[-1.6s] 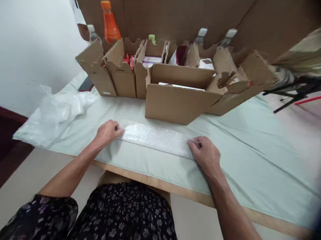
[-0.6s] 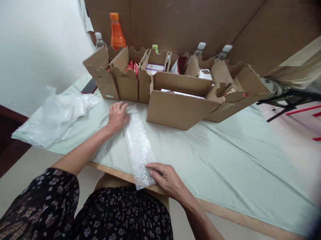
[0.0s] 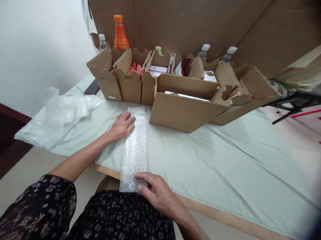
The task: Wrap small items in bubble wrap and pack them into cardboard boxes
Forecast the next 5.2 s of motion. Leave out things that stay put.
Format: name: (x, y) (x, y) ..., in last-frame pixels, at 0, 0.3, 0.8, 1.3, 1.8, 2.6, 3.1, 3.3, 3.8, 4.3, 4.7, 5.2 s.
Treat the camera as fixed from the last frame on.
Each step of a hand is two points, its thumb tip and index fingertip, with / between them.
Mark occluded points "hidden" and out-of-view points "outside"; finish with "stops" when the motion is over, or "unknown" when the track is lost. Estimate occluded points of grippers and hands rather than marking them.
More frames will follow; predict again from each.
bubble wrap strip: (135, 149) (135, 150) (133, 135) (133, 132) (134, 131) (137, 135) (137, 134) (137, 139) (137, 139) (139, 145) (143, 155) (174, 137)
left hand: (133, 125)/(136, 120) (133, 141)/(137, 135) (123, 155)/(128, 137) (125, 144)/(123, 131) (124, 143)/(126, 133) (127, 148)/(129, 146) (132, 150)/(132, 142) (129, 152)/(132, 148) (130, 147)/(130, 138) (137, 145)/(140, 140) (143, 155)/(144, 151) (152, 112)/(156, 98)
right hand: (139, 186)/(132, 177) (140, 187)/(133, 181) (148, 141)/(139, 138) (140, 154)/(136, 143) (140, 154)/(133, 149) (141, 148)/(137, 146) (142, 152)/(138, 149) (142, 151)/(139, 148) (144, 150)/(140, 146) (142, 149)/(142, 152) (148, 150)/(145, 146) (182, 136)/(182, 133)

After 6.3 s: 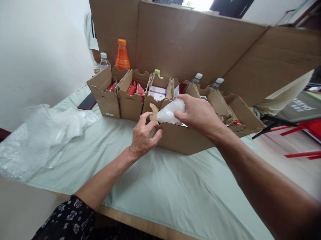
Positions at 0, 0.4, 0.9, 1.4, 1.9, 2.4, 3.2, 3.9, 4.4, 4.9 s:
bubble wrap strip: (171, 111) (167, 113) (160, 119) (162, 120) (162, 120) (117, 121) (145, 143) (150, 143) hidden hidden
cardboard box with long white carton: (184, 135) (184, 135) (184, 135) (184, 135) (188, 136) (156, 135) (184, 174) (191, 171) outside outside
left hand: (160, 128)/(159, 127) (159, 128)/(159, 127) (159, 128)/(159, 127) (158, 130)/(150, 110) (165, 142)/(161, 125) (129, 145)/(121, 128) (146, 161)/(142, 144) (151, 177)/(146, 158) (220, 197)/(222, 169) (201, 197)/(210, 187)
right hand: (178, 112)/(176, 102) (174, 112)/(172, 105) (159, 119)/(162, 121) (215, 124)/(209, 122) (198, 150)/(199, 143) (182, 156)/(180, 141) (195, 203)/(197, 191) (196, 202)/(210, 165) (277, 234)/outside (250, 159)/(301, 167)

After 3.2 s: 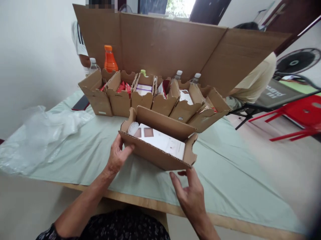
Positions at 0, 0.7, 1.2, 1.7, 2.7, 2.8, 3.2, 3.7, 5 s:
cardboard box with long white carton: (157, 142) (164, 144) (261, 172) (248, 129) (237, 114) (236, 113) (230, 109) stops
cardboard box with red and clear snack packet: (210, 109) (210, 109) (210, 109) (210, 109) (210, 109) (210, 109) (210, 109) (212, 110) (221, 129)
left hand: (134, 143)/(131, 131) (140, 158)/(137, 145) (199, 170)/(202, 148) (186, 174)/(194, 166) (190, 174)/(195, 171) (190, 174)/(195, 171) (189, 174)/(195, 171) (190, 174)/(194, 172) (177, 145)/(176, 138)
right hand: (174, 172)/(176, 163) (177, 173)/(190, 145) (242, 191)/(289, 198) (226, 139)/(263, 140) (214, 126)/(243, 124) (214, 126)/(241, 123) (220, 130)/(232, 126) (211, 119)/(225, 106) (229, 146)/(229, 147)

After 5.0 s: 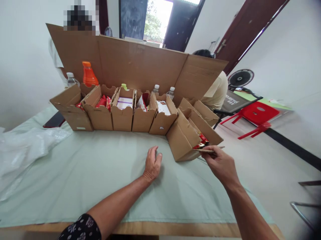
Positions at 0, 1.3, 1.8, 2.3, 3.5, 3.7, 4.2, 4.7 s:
cardboard box with red and clear snack packet: (191, 135) (195, 166) (186, 169) (166, 162) (132, 126) stops
left hand: (159, 153)/(158, 147) (153, 148)/(156, 149) (149, 149)/(150, 145) (131, 162)/(130, 154) (109, 144)/(105, 142) (110, 144)/(105, 139) (111, 146)/(109, 139) (111, 146)/(109, 139)
right hand: (200, 150)/(201, 150) (218, 197)/(214, 188) (220, 205)/(216, 196) (196, 187)/(203, 164) (151, 145)/(149, 144) (151, 145)/(149, 142) (167, 124)/(169, 120) unknown

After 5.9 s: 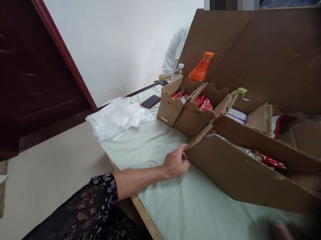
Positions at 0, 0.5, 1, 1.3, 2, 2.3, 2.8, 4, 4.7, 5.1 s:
bubble wrap sheet: hidden hidden (123, 117) (152, 139) (192, 207) (191, 207) (191, 209) (210, 229) (202, 235) (197, 226)
left hand: (186, 163)/(188, 146) (157, 142)/(158, 130) (129, 125)/(124, 117) (151, 172)/(160, 160) (181, 200)/(185, 201) (181, 199)/(186, 201) (182, 198)/(190, 195) (200, 237)/outside (200, 229)/(212, 223) (189, 218)/(196, 202)

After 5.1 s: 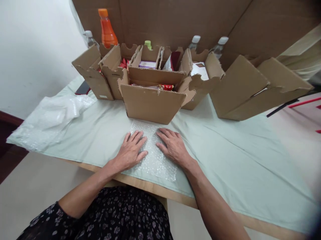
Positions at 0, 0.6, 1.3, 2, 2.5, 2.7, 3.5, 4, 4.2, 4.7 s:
bubble wrap sheet: (151, 151) (151, 151) (151, 150) (150, 153) (150, 151) (150, 152) (150, 148) (152, 138) (152, 137) (153, 132)
left hand: (145, 150)/(147, 138) (144, 152)/(145, 141) (143, 150)/(144, 138) (140, 151)/(142, 140) (142, 168)/(145, 154) (144, 171)/(146, 154) (139, 156)/(145, 155) (142, 137)/(141, 140) (142, 134)/(141, 139) (128, 137)/(132, 122)
right hand: (157, 142)/(155, 133) (157, 144)/(153, 135) (163, 140)/(160, 132) (156, 149)/(154, 143) (158, 145)/(155, 143) (159, 142)/(156, 143) (159, 142)/(158, 143) (168, 162)/(161, 132) (163, 150)/(156, 132) (174, 132)/(170, 136)

